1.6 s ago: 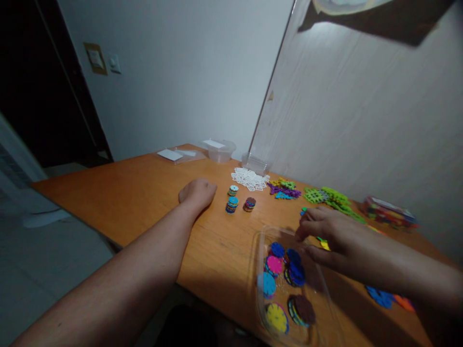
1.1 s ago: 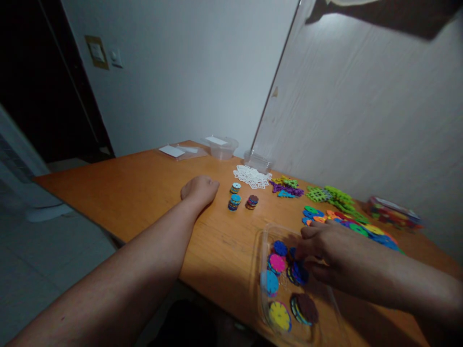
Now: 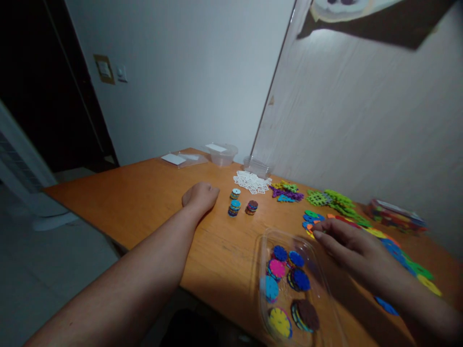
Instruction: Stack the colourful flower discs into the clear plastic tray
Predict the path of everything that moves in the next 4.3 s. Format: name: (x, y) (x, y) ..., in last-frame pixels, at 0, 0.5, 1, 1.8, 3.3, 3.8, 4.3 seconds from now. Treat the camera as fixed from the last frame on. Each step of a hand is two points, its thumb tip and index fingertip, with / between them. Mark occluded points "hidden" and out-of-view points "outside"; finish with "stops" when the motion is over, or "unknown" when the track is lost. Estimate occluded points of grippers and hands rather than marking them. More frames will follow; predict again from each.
clear plastic tray: (296, 292) (288, 287) (282, 288) (282, 289) (292, 294) stops
small brown flower disc: (253, 204) (253, 204) (253, 204) (251, 203) hidden (288, 254) (288, 254)
left hand: (215, 191)/(213, 198) (217, 189)/(212, 198) (237, 188)/(233, 192) (256, 210)/(250, 204) (302, 260)/(302, 252) (249, 195)/(246, 191) (256, 212)/(250, 205)
right hand: (314, 235)/(314, 241) (304, 237)/(300, 241) (297, 238)/(293, 241) stops

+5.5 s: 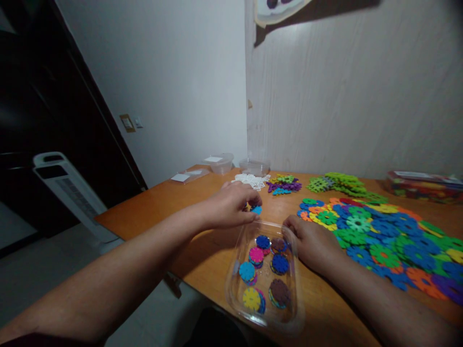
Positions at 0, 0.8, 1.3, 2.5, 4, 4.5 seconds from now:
light blue flower disc: (256, 210) (266, 240) (265, 241) (263, 239) hidden hidden
small dark blue flower disc: hidden hidden hidden (242, 203) (263, 239) (264, 239)
left hand: (257, 217)/(258, 210) (264, 248)/(265, 238) (263, 241)/(263, 238) (247, 210)/(241, 203) (259, 237)/(259, 235) (262, 242)/(256, 240)

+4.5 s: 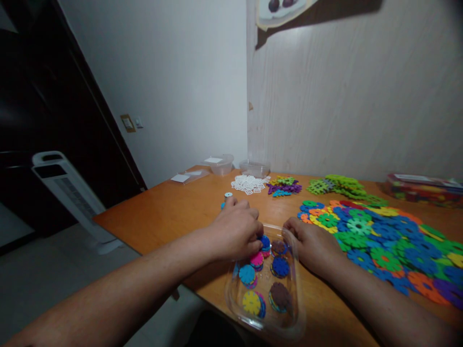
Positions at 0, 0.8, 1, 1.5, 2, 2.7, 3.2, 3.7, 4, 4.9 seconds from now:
coral pink flower disc: hidden (243, 205) (243, 204) (243, 205) (241, 199) (254, 286) (259, 293) (263, 294) (266, 294) (258, 297)
left hand: (262, 245)/(256, 242) (242, 208)/(238, 203) (246, 211)/(237, 207) (246, 208)/(239, 207) (243, 205)/(239, 200) (247, 295)/(264, 292) (247, 292)/(262, 297) (255, 295)/(261, 300) (264, 288)/(261, 299) (253, 288)/(246, 297)

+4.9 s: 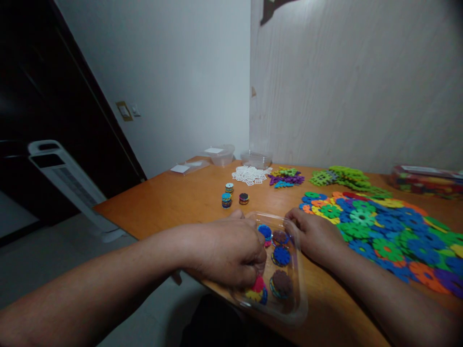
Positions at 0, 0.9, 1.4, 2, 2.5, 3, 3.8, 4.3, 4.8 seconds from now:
clear plastic tray: (268, 271) (268, 271) (268, 271) (268, 271) (268, 271) (268, 271) (268, 271) (268, 271) (258, 270)
coral pink flower disc: (259, 284) (257, 288) (257, 293) hidden hidden hidden (207, 234) stops
left hand: (254, 275)/(247, 284) (253, 281)/(256, 288) (258, 281)/(255, 290) (268, 283)/(261, 285) (285, 305)/(269, 283) (286, 304)/(270, 282) (255, 238)/(258, 238) (220, 189)/(221, 190) (207, 191)/(209, 192)
right hand: (287, 222)/(288, 225) (288, 222)/(288, 226) (287, 222)/(288, 226) (288, 222)/(288, 226) (288, 222)/(288, 226) (288, 222)/(289, 226) (287, 222)/(288, 226) (288, 223)/(288, 228) (292, 212)/(291, 221)

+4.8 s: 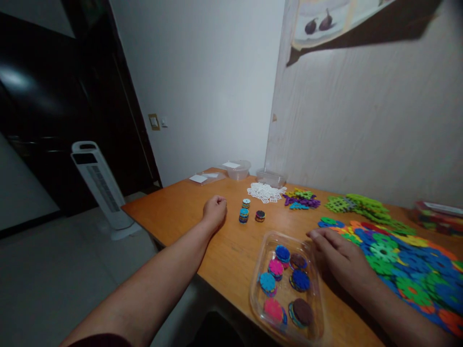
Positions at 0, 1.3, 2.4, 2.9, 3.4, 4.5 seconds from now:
clear plastic tray: (288, 288) hidden (219, 236) stops
teal flower disc: (245, 212) (245, 212) (247, 213) (248, 209) (228, 242) (230, 252)

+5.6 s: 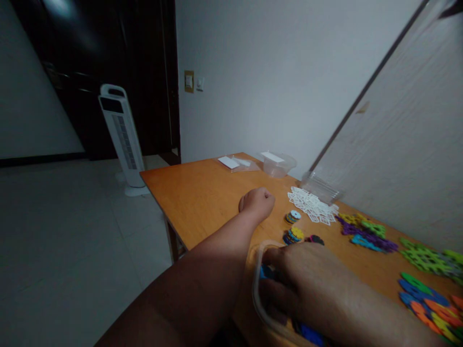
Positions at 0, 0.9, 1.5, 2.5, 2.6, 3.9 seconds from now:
black flower disc: (317, 239) (317, 239) (319, 236) (266, 274) stops
magenta flower disc: hidden hidden (316, 241) (316, 241) (316, 241) (297, 264)
right hand: (270, 281)/(274, 282) (326, 242)/(323, 241) (319, 243)/(316, 243) (307, 245)/(302, 245) (319, 233)/(311, 232) (312, 275)/(305, 275)

